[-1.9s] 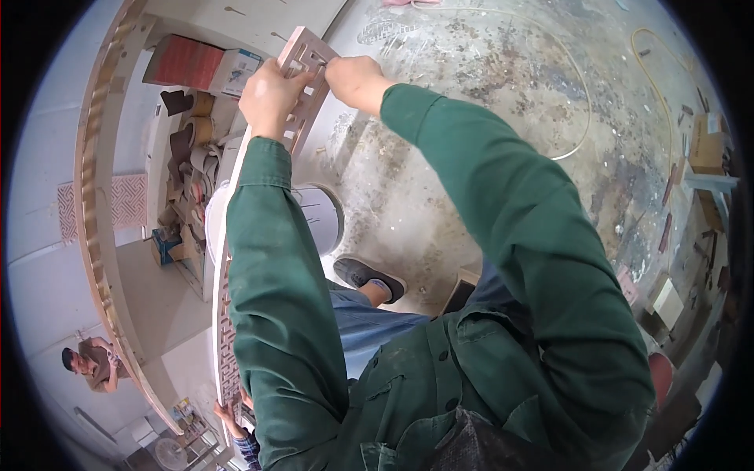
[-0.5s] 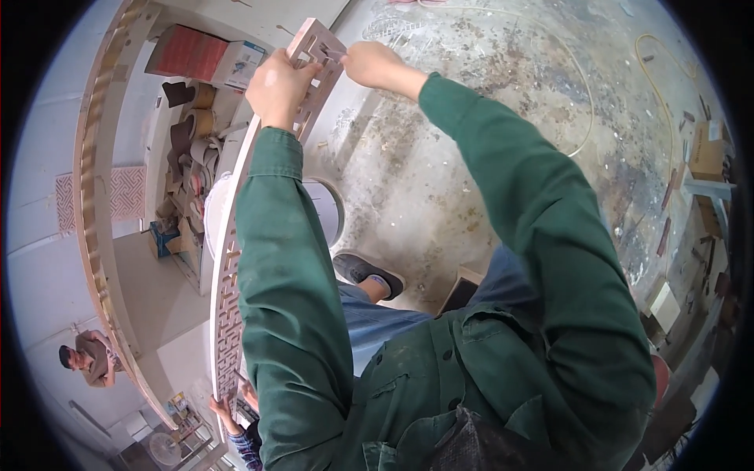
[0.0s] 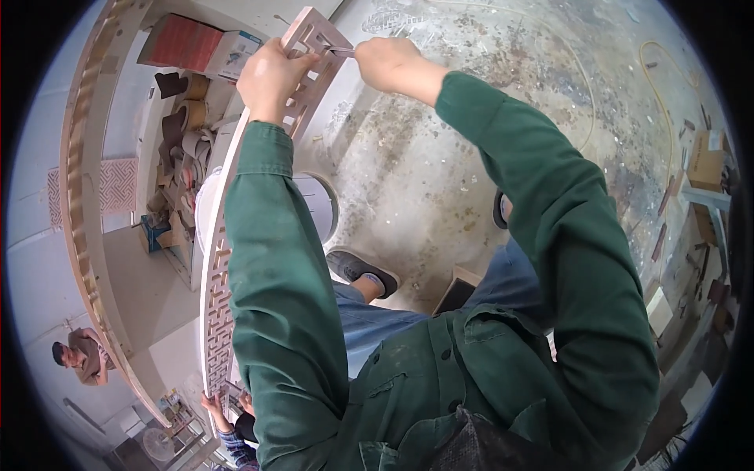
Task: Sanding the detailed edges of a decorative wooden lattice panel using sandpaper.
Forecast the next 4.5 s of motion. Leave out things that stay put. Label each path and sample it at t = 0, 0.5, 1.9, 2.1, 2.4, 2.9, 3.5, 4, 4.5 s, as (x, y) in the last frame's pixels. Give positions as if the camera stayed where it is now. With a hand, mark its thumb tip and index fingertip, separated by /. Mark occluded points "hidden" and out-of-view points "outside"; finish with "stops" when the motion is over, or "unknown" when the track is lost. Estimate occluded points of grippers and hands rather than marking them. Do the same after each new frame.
sandpaper-wrapped wooden stick: (346, 52) (341, 49) (372, 61) (373, 61) (371, 58) (340, 43) (355, 9) (334, 16) (352, 29)
right hand: (367, 63)/(367, 64) (360, 65)/(358, 67) (388, 70)/(388, 72) (390, 69)/(390, 70) (388, 67)/(389, 67) (356, 59)/(355, 58) (350, 42)/(376, 23) (327, 33)/(335, 10) (350, 43)/(363, 29)

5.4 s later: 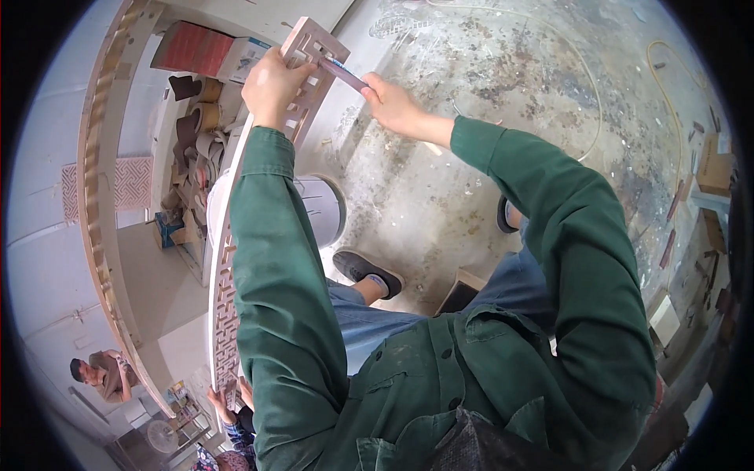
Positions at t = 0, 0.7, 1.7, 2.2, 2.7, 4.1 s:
sandpaper-wrapped wooden stick: (349, 78) (335, 64) (332, 54) (328, 65) (329, 66) (329, 48)
right hand: (367, 89)/(368, 89) (379, 71)/(347, 64) (351, 75)/(348, 54) (348, 82)/(347, 65) (351, 83)/(350, 68) (351, 69)/(351, 53)

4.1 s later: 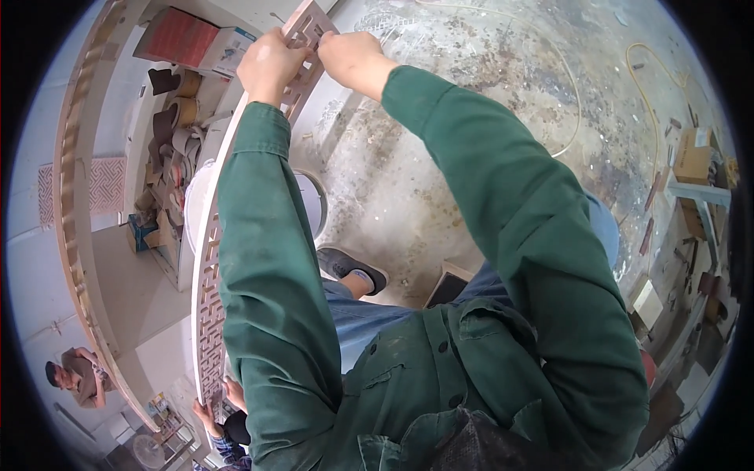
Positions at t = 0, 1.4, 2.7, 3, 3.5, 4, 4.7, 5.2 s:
sandpaper-wrapped wooden stick: (318, 39) (314, 47) (326, 56) (313, 46) (319, 57) (327, 60) (399, 42) (329, 75)
left hand: (307, 51)/(291, 49) (308, 52)/(290, 51) (304, 56)/(283, 52) (304, 52)/(286, 48) (306, 54)/(289, 53) (298, 56)/(278, 54) (296, 51)/(275, 42) (278, 97)/(276, 76)
right hand: (339, 60)/(340, 45) (333, 62)/(332, 59) (341, 71)/(342, 57) (330, 59)/(328, 58) (326, 60)/(336, 69) (327, 66)/(333, 74) (424, 60)/(417, 67) (357, 76)/(323, 97)

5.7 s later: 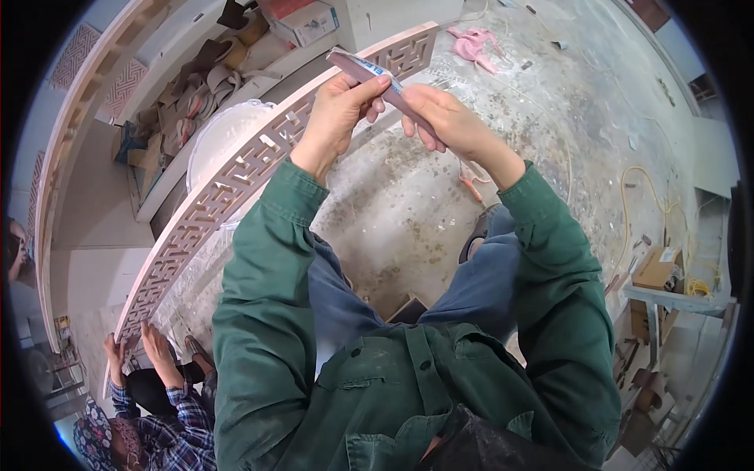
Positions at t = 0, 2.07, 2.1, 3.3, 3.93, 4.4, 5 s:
sandpaper-wrapped wooden stick: (384, 91) (359, 83) (360, 83) (362, 92) (359, 89) (376, 76) (359, 87)
left hand: (386, 76)/(385, 85) (340, 83)/(344, 66) (341, 82)/(345, 66) (352, 94)/(357, 91) (360, 97)/(362, 95) (358, 92)/(367, 83) (349, 85)/(354, 87)
right hand: (407, 93)/(395, 111) (411, 95)/(409, 94) (409, 100)/(407, 98) (390, 115)/(391, 87) (384, 114)/(384, 106) (391, 96)/(392, 89) (373, 110)/(369, 96)

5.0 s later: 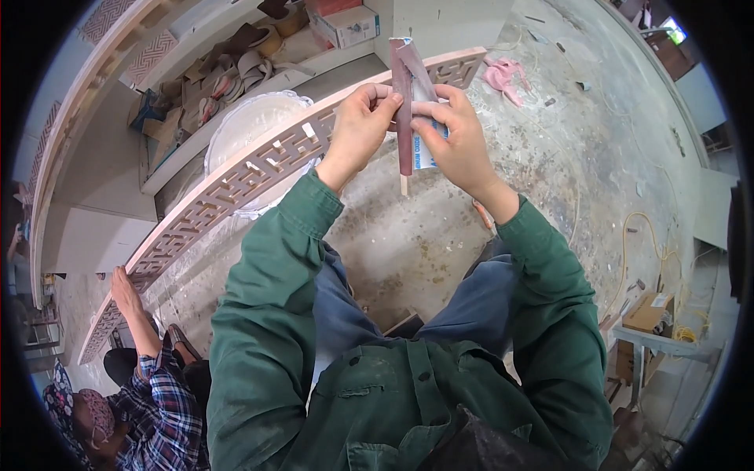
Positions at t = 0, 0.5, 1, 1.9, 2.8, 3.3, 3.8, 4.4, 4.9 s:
sandpaper-wrapped wooden stick: (411, 99) (418, 103) (411, 105) (405, 96) (394, 108) (396, 111) (403, 115) (429, 130) (487, 106)
left hand: (400, 95)/(403, 98) (408, 98)/(410, 101) (410, 107)/(400, 110) (401, 99)/(412, 96) (389, 99)/(394, 100) (390, 100)/(395, 100) (397, 101)/(401, 102) (417, 113)/(417, 117) (430, 83)/(404, 61)
right hand: (420, 123)/(419, 109) (419, 121)/(424, 107) (421, 126)/(420, 121) (428, 123)/(418, 110) (408, 135)/(403, 136) (416, 129)/(404, 131) (426, 135)/(417, 137) (447, 149)/(436, 116) (493, 121)/(486, 100)

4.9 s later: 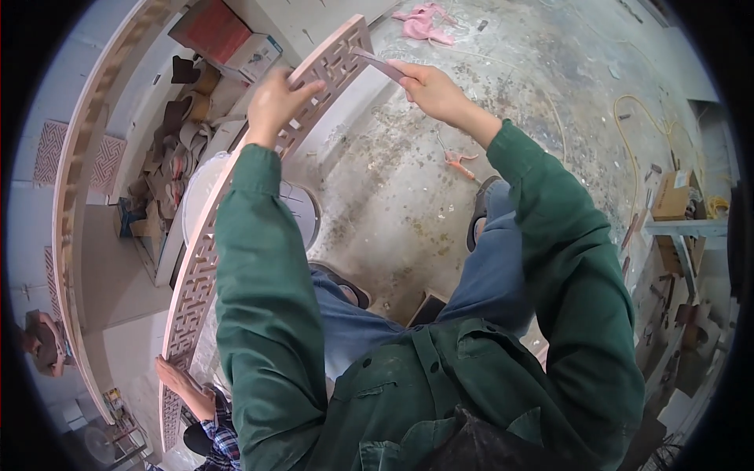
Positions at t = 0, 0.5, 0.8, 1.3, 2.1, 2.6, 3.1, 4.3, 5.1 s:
sandpaper-wrapped wooden stick: (388, 69) (358, 63) (371, 63) (354, 92) (373, 59) (363, 48) (352, 56) stops
left hand: (317, 84)/(287, 76) (314, 86)/(290, 91) (316, 86)/(292, 88) (313, 91)/(314, 74) (316, 78)/(302, 61) (311, 80)/(300, 81) stops
right hand: (400, 81)/(385, 64) (380, 75)/(366, 60) (384, 73)/(367, 59) (373, 95)/(350, 91) (389, 70)/(368, 57) (390, 63)/(372, 52) (382, 74)/(358, 53) (370, 72)/(354, 54) (375, 70)/(352, 51)

